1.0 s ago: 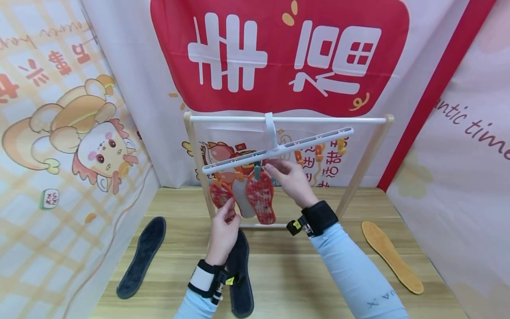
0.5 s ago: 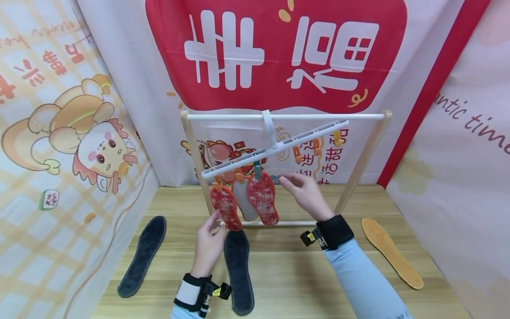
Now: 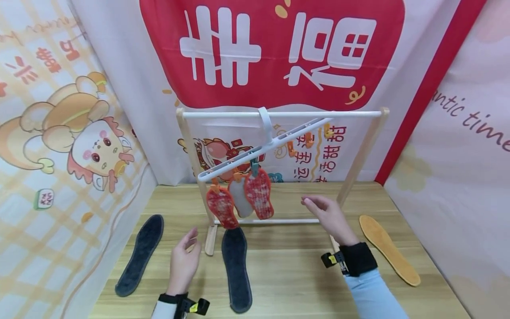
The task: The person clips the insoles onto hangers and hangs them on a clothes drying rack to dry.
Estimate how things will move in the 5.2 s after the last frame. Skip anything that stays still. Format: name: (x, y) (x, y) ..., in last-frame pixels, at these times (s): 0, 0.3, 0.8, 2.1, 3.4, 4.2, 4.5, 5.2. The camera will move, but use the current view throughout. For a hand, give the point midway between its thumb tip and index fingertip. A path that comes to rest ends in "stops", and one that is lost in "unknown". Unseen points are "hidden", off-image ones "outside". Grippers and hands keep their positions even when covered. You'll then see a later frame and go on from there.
dark gray insole: (141, 254) (141, 254) (141, 254) (151, 241) (164, 241) (179, 249) (191, 257) (230, 259)
left hand: (195, 232) (184, 242) (170, 246) (144, 232) (153, 229) (169, 243) (182, 251) (221, 254)
right hand: (299, 199) (309, 210) (324, 224) (344, 236) (346, 240) (343, 237) stops

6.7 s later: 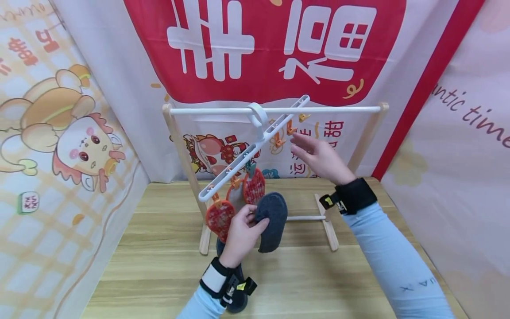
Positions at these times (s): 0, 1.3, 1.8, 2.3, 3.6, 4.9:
dark gray insole: (272, 221) (267, 217) (269, 215) (273, 214) (282, 208) (281, 203)
left hand: (263, 214) (258, 206) (260, 201) (263, 200) (274, 194) (274, 188)
right hand: (287, 143) (274, 144) (279, 149) stops

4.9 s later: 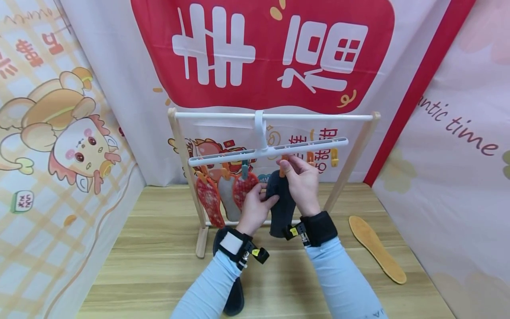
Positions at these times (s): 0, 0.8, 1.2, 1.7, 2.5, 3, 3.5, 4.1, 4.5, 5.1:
dark gray insole: (280, 203) (278, 199) (276, 195) (277, 192) (293, 184) stops
dark gray insole: (235, 292) (235, 292) (235, 292) (235, 292) (235, 292) (235, 292) (235, 266) (242, 265) (245, 265) (262, 253)
left hand: (273, 190) (269, 186) (269, 185) (268, 186) (243, 209) (220, 224) (217, 232) (221, 236) (221, 236) (227, 229)
right hand: (278, 156) (277, 156) (276, 154) (277, 153) (277, 156) (288, 164) (313, 182) (337, 214) (330, 221) (332, 216)

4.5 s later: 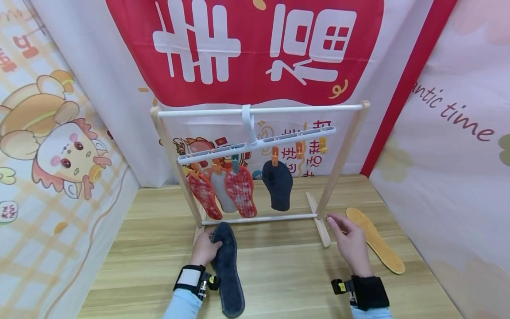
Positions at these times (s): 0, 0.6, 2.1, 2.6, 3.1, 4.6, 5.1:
dark gray insole: (228, 269) (232, 263) (269, 231) (279, 217) (290, 212) (296, 203) (298, 203)
left hand: (216, 236) (220, 229) (260, 200) (269, 188) (279, 184) (285, 180) (286, 179)
right hand: (324, 216) (326, 211) (293, 142) (290, 144) stops

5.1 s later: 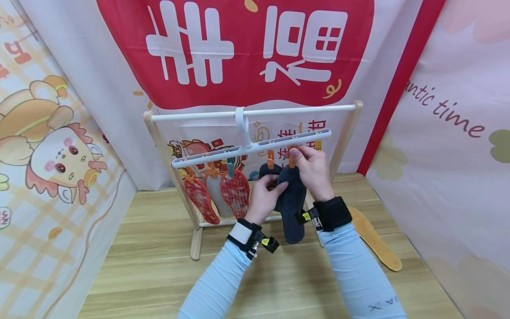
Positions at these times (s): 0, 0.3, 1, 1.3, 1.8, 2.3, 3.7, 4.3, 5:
dark gray insole: (292, 203) (293, 203) (296, 202) (295, 198) (294, 194) (290, 190) (292, 182) stops
left hand: (281, 179) (282, 178) (284, 176) (284, 175) (282, 182) (277, 188) (248, 211) (229, 233) (222, 255)
right hand: (286, 147) (285, 149) (286, 148) (286, 147) (284, 148) (287, 150) (328, 185) (339, 220) (354, 237)

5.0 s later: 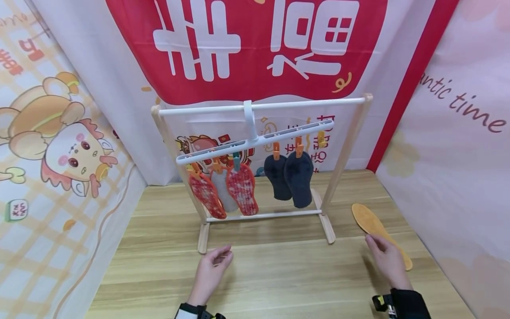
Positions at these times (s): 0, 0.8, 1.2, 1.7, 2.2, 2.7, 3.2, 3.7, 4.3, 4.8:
orange-yellow insole: (380, 233) (380, 233) (374, 230) (372, 228) (372, 226) (376, 231) (388, 233) (387, 231) (387, 230) (391, 229)
left hand: (228, 250) (218, 259) (217, 260) (217, 262) (220, 263) (226, 260) (235, 248) (256, 220) (292, 184) (309, 164)
right hand: (363, 236) (379, 221) (371, 215) (366, 219) (367, 221) (373, 222) (383, 225) (380, 225) (374, 226) (371, 224)

